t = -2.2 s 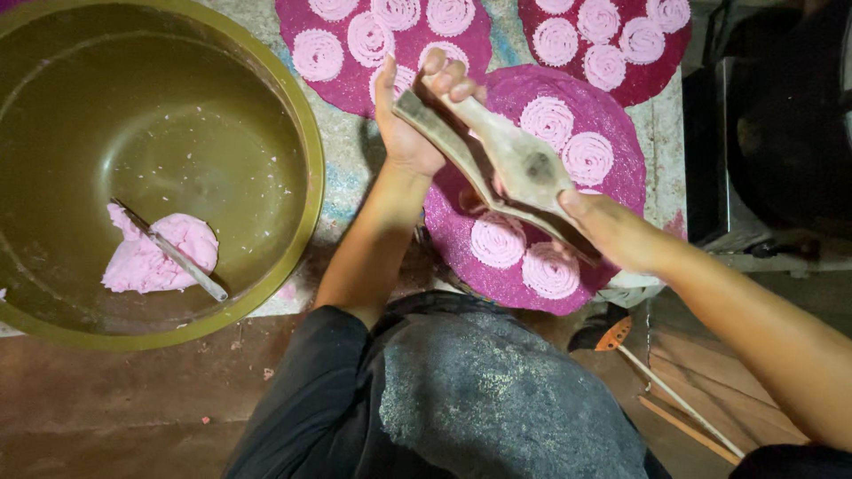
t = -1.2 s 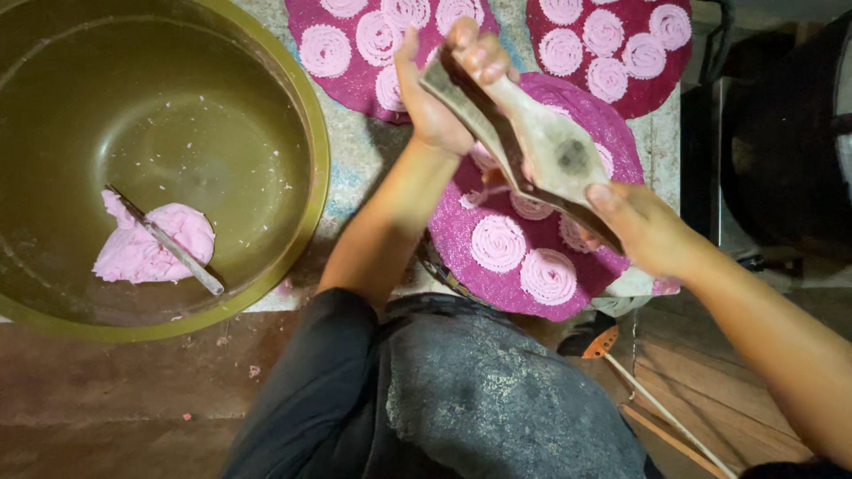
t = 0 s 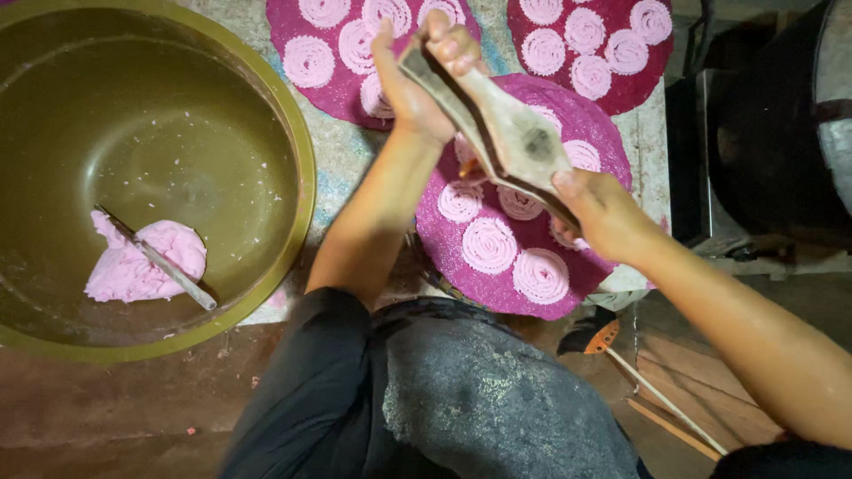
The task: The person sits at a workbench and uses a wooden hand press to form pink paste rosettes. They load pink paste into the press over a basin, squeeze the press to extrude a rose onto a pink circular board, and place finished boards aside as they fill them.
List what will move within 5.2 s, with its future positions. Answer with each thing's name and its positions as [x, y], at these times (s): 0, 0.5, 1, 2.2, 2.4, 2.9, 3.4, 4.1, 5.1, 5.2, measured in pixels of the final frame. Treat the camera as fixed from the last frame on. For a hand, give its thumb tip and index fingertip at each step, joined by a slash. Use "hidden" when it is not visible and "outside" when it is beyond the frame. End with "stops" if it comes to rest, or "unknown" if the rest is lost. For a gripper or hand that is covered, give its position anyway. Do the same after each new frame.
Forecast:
wooden hand press: [516, 140] [538, 151] [543, 152] [646, 232] [647, 235] [665, 236] stops
round pink mat with rosettes: [520, 200] [520, 200] [520, 200] [520, 200] [520, 200] [529, 198] [529, 194] [558, 154] [548, 203] [566, 185]
left hand: [384, 19]/[432, 42] [414, 41]/[457, 62] [483, 168]/[493, 148] [426, 156]/[422, 128] [431, 141]/[428, 113] [455, 121]/[456, 94] [469, 108]/[466, 89] [470, 76]/[464, 61] [496, 122]/[493, 107] [504, 95]/[498, 79]
right hand: [559, 175]/[557, 219] [586, 181]/[580, 224] [583, 193]/[569, 211] [625, 262]/[663, 274] [632, 261]/[676, 261] [624, 245]/[629, 245] [621, 243]/[638, 246] [702, 160]/[702, 164] [656, 238]/[654, 242] [685, 216]/[683, 222]

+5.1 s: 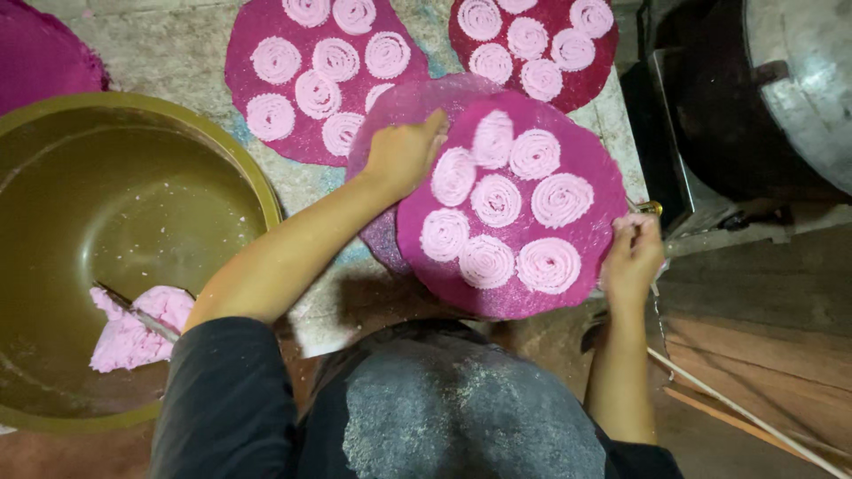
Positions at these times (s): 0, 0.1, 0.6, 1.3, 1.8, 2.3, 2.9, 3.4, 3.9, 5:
wooden hand press: [642, 208] [642, 208] [642, 208] [642, 208] [642, 208] [642, 208] [590, 216] [465, 234] [471, 239] [510, 217]
round pink mat with rosettes: [510, 206] [519, 186] outside [414, 15] [417, 75] stops
round purple mesh mat: [393, 213] [393, 213] [393, 213] [467, 188] [499, 205] [496, 202] [494, 212] stops
left hand: [444, 140]/[439, 127] [441, 115]/[434, 102] outside outside [375, 160]/[355, 134] [498, 278]/[490, 243] [463, 205]/[496, 160] [330, 189]/[366, 205] [320, 193]/[363, 207] [365, 164]/[402, 182]
right hand: [621, 221]/[621, 225] [640, 196]/[640, 202] outside [530, 161]/[558, 122] [527, 267]/[542, 222] [598, 258]/[655, 213] [651, 275]/[586, 271] [517, 251]/[528, 270] [524, 251]/[541, 284] [561, 226]/[578, 255]

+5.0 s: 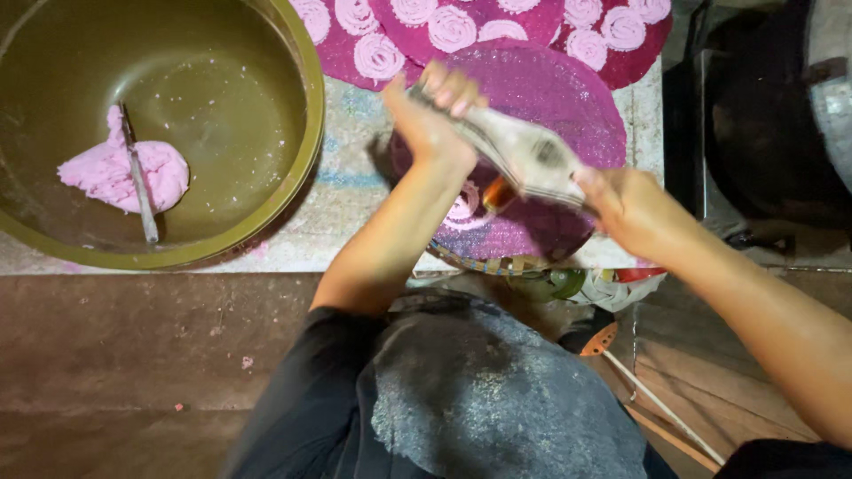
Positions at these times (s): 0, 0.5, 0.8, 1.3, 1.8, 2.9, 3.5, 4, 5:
wooden hand press: [530, 157] [599, 134] [647, 131] [546, 97] [611, 138] [499, 400] [162, 237] [66, 156] outside
long metal spatula: [137, 173] [137, 173] [137, 173] [137, 173] [137, 173] [137, 173] [137, 173] [137, 173] [162, 189]
thin pink paste spiral: [462, 205] [462, 205] [462, 205] [462, 205] [462, 205] [462, 205] [462, 205] [448, 189] hidden
left hand: [399, 66]/[433, 92] [421, 26]/[480, 21] [428, 59]/[458, 54] [485, 153]/[488, 143] [430, 196]/[432, 185] [497, 365]/[499, 339] [160, 253]/[229, 231] [115, 203]/[124, 189] outside
right hand: [581, 171]/[588, 211] [653, 169]/[639, 218] [708, 173]/[676, 225] [596, 131]/[594, 175] [648, 186]/[588, 207] [597, 394]/[579, 350] [314, 141]/[304, 125] [443, 201]/[464, 170] [158, 182]/[166, 153]

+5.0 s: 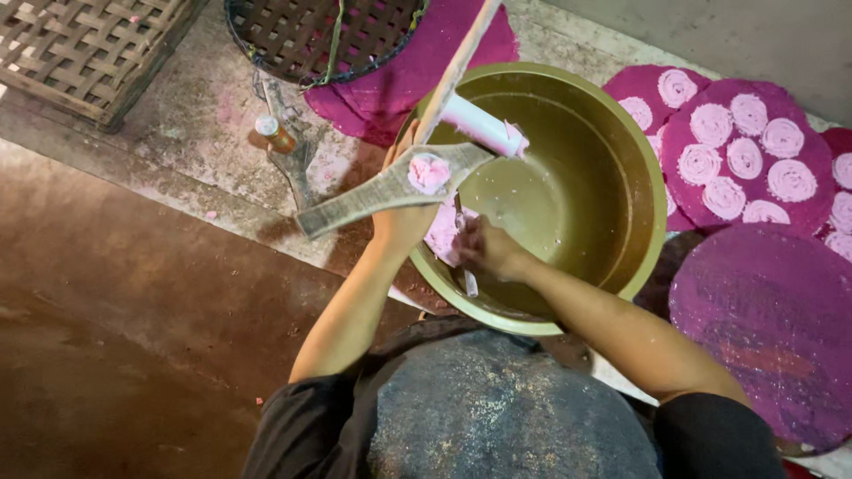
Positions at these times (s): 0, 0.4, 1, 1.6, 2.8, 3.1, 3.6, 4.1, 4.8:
wooden hand press: [426, 173] [430, 179] [428, 176] [431, 165] [449, 167] [476, 180] [456, 174] [431, 159] [481, 171]
long metal spatula: [466, 259] [491, 223] [492, 219] [526, 267] [519, 186] [516, 192] [534, 174] [553, 159] [528, 175]
left hand: [450, 179]/[430, 147] [451, 182]/[428, 139] [447, 178]/[428, 132] [448, 167]/[433, 136] [459, 184]/[452, 148] [485, 201]/[489, 156] [467, 173]/[457, 118] [455, 142]/[444, 111] [490, 173]/[493, 114]
right hand: [457, 250]/[466, 229] [518, 245]/[502, 236] [519, 240]/[503, 226] [564, 282]/[553, 278] [623, 195]/[606, 170] [557, 208]/[543, 189] [608, 195]/[599, 180] [660, 183]/[652, 168] [614, 205]/[595, 183]

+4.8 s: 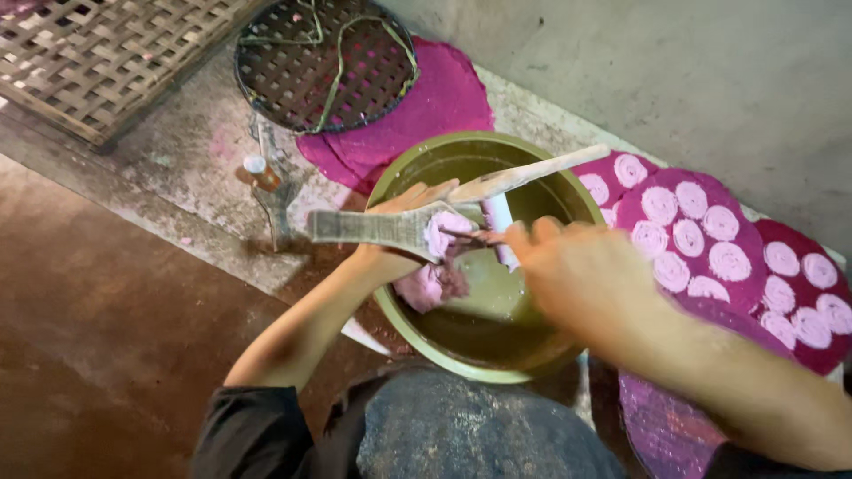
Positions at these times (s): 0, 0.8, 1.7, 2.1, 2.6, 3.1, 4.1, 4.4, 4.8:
wooden hand press: [439, 230] [417, 186] [543, 313] [589, 395] [795, 429] outside [775, 453] [802, 472] [797, 475]
long metal spatula: [479, 238] [472, 267] [482, 313] stops
left hand: [448, 232]/[453, 182] [427, 203]/[422, 169] [498, 345]/[511, 335] [572, 416]/[585, 370] [730, 446]/[749, 405] [753, 417]/[823, 381] [690, 323]/[709, 334] [707, 337]/[730, 350] [696, 336]/[718, 347]
right hand: [551, 272]/[536, 251] [476, 291]/[468, 260] [653, 300]/[588, 224] outside/[738, 472] outside/[775, 448] outside outside outside outside

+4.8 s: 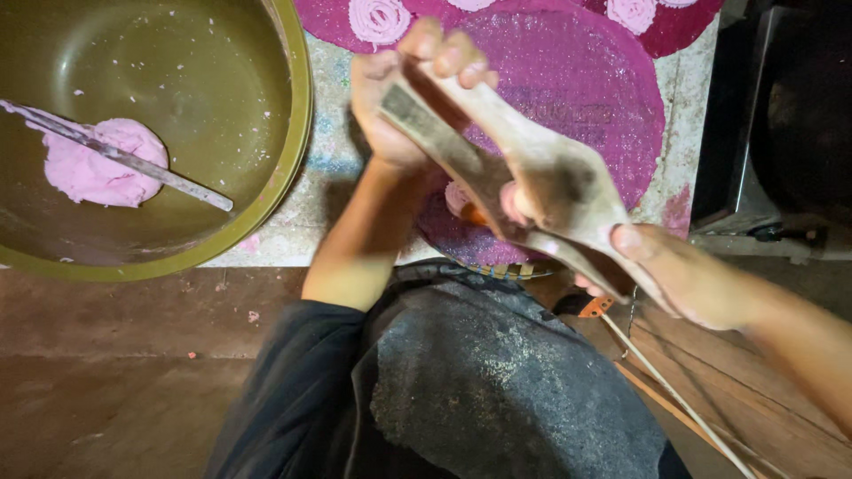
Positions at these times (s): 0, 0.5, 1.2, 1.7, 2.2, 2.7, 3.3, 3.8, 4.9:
wooden hand press: [546, 186] [517, 179] [516, 182] [611, 184] [606, 158] [634, 152] [660, 169] [641, 158] [508, 57]
left hand: [381, 57]/[415, 59] [356, 41]/[392, 47] [356, 48]/[391, 54] [499, 18]/[533, 44] [495, 168]/[516, 128] [461, 147]/[471, 132] [436, 165]/[446, 162] [432, 159]/[454, 144] outside
right hand: [628, 233]/[582, 277] [589, 223]/[558, 269] [585, 232]/[564, 279] [678, 243]/[607, 260] [664, 219]/[601, 242] [681, 216]/[601, 213] [715, 250]/[602, 221] [699, 228]/[595, 210] [570, 101]/[565, 154]

